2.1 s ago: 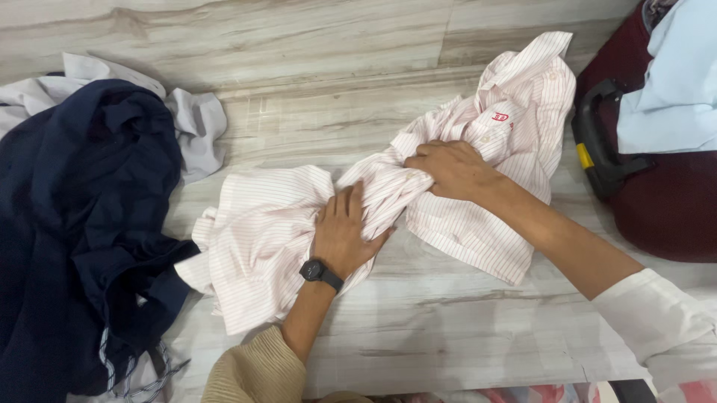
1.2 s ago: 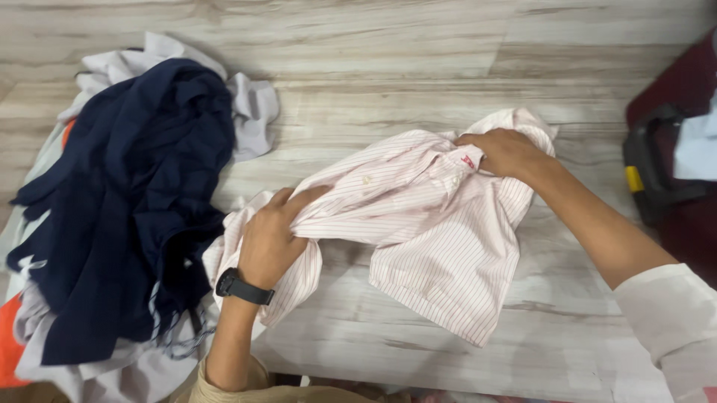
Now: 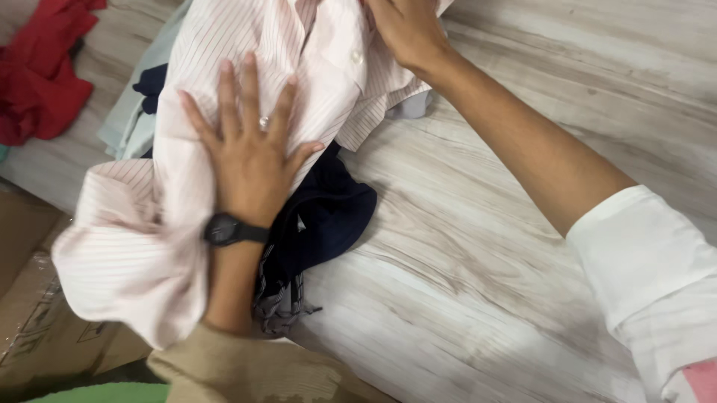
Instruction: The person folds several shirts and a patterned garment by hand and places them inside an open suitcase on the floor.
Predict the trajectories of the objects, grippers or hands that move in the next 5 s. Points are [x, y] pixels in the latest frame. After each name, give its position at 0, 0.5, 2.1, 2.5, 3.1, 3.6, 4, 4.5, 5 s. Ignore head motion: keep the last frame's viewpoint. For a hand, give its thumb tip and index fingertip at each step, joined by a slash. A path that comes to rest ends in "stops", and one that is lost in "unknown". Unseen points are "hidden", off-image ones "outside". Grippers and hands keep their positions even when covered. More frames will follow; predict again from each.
pink striped shirt: [241, 123] [277, 155] [331, 73] stops
left hand: [321, 150]/[289, 79] [351, 150]/[311, 104] outside outside outside outside [571, 139]/[579, 137] [714, 231]/outside [619, 168]/[610, 145]
right hand: outside/[368, 23] [321, 29]/outside outside unknown

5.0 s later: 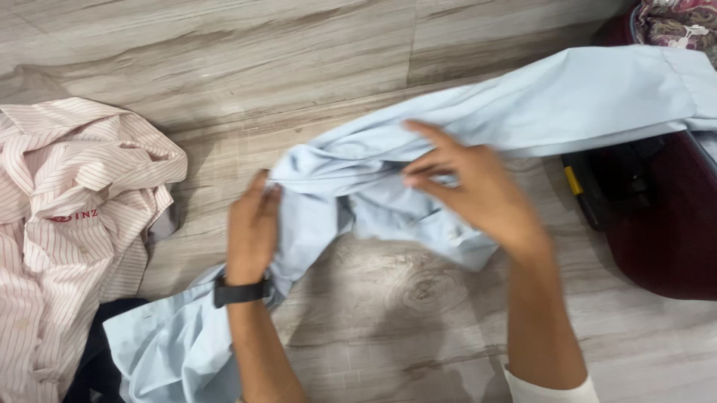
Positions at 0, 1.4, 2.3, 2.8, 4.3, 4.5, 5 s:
light blue collared shirt: [358, 179] [366, 205] [374, 206] [392, 223] [401, 289] [396, 280] [419, 325]
left hand: [277, 190]/[271, 175] [139, 218]/[156, 179] [365, 259]/[296, 229] [293, 229]/[287, 210] [306, 246]/[272, 225] [303, 246]/[295, 218] [343, 322]/[356, 298]
right hand: [404, 190]/[397, 130] [631, 114]/[655, 72] [432, 260]/[453, 259] [422, 231]/[419, 201] [464, 240]/[486, 192] [446, 251]/[433, 215] [436, 325]/[418, 297]

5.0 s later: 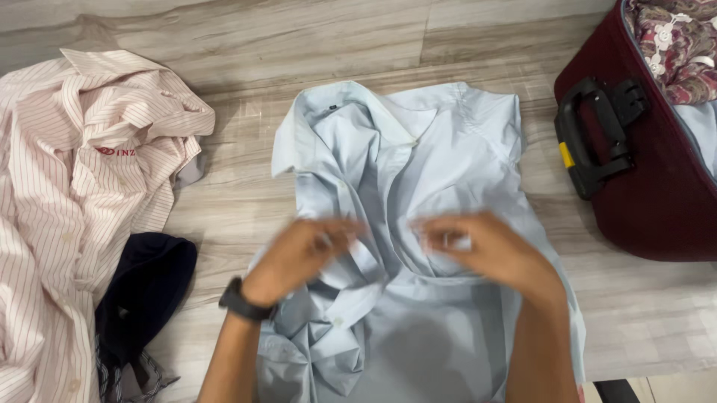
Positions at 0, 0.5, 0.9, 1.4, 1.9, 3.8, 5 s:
light blue collared shirt: [409, 246] [398, 230] [395, 230] [406, 230] [425, 231] [387, 150] [403, 137]
left hand: [344, 247]/[356, 228] [309, 153]/[295, 124] [287, 168]/[282, 140] [337, 151]/[342, 132] [346, 152]/[362, 138] [364, 134]/[272, 99] [392, 169]/[360, 108]
right hand: [424, 251]/[410, 231] [385, 157]/[397, 117] [401, 158]/[415, 123] [412, 143]/[399, 130] [519, 137]/[496, 125] [512, 3]/outside [694, 38]/[694, 19]

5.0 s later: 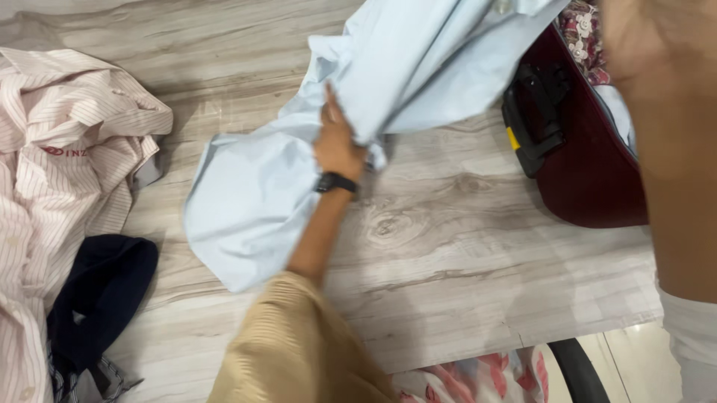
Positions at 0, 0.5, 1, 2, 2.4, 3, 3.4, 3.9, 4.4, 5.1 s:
light blue collared shirt: [358, 112] [162, 68] [355, 132] [316, 143] [299, 140] [282, 156] [181, 164] outside outside outside
left hand: [359, 147]/[322, 86] [58, 132]/outside [306, 111]/[272, 70] [278, 181]/[236, 114] [317, 204]/[273, 111] [296, 199]/[245, 145] [268, 233]/[120, 149] [55, 193]/outside outside [60, 154]/outside
right hand: outside outside outside [461, 57]/outside [378, 187]/[327, 92] [349, 135]/[334, 114] [268, 123]/[261, 82] [144, 185]/[159, 163] outside/[51, 207] [44, 265]/[62, 223]

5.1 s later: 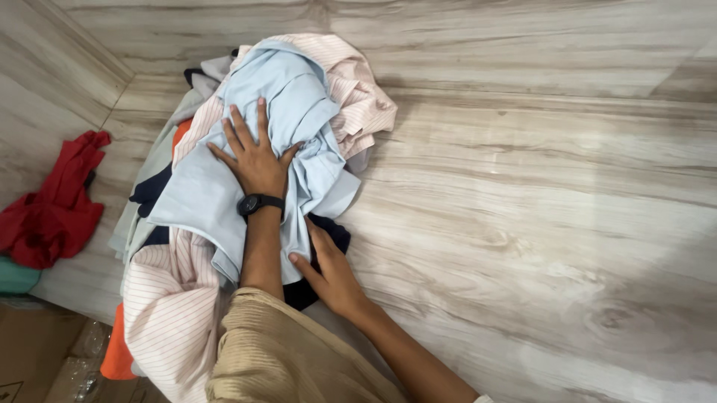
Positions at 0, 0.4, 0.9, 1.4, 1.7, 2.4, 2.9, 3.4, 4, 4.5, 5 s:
light blue collared shirt: [258, 157] [251, 164] [317, 151] stops
pink patterned garment with white flowers: outside outside outside outside outside outside [549, 181] [509, 220] [513, 186] [551, 179] [572, 216]
left hand: [304, 145]/[260, 98] [299, 164]/[280, 129] [604, 235]/[625, 202] outside outside outside [707, 167]/[708, 147] [623, 122]/[622, 126] [599, 109]/[609, 100] [495, 99]/[500, 94] [684, 143]/[663, 76]
right hand: [290, 254]/[304, 215] [327, 270]/[330, 231] [608, 284]/[633, 251] outside outside outside outside [710, 202]/[692, 160] [698, 205]/[689, 184] outside outside

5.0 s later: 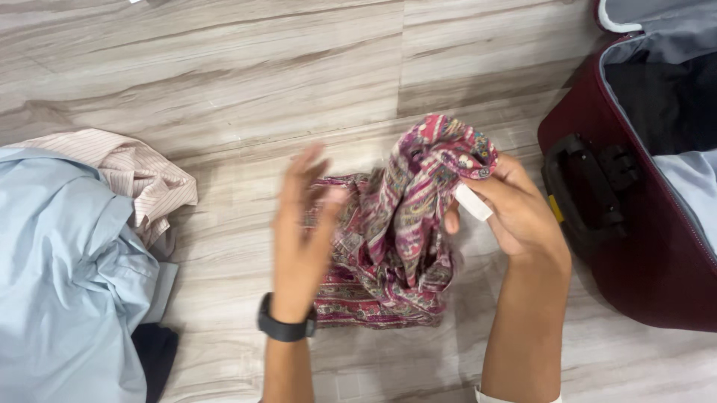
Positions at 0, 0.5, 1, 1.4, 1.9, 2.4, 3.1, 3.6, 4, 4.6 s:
pink patterned garment with white flowers: [392, 229] [363, 234] [361, 223] [368, 226] [396, 207] [425, 181] [414, 259] [391, 279] [421, 246] [397, 262]
left hand: [339, 195]/[311, 146] [353, 193]/[353, 178] [328, 220]/[305, 180] [266, 221]/[267, 168] [265, 219]/[264, 213] [302, 227]/[248, 167] [234, 256]/[230, 249] [356, 261]/[325, 204] [353, 244]/[359, 218] [348, 243]/[358, 192]
right hand: [464, 175]/[447, 170] [405, 215]/[395, 170] [409, 200]/[411, 192] [443, 197]/[448, 159] [523, 141]/[503, 133] [588, 122]/[560, 77] [582, 173]/[570, 146] [475, 226]/[435, 195] [512, 177]/[498, 128] [427, 263]/[403, 186]

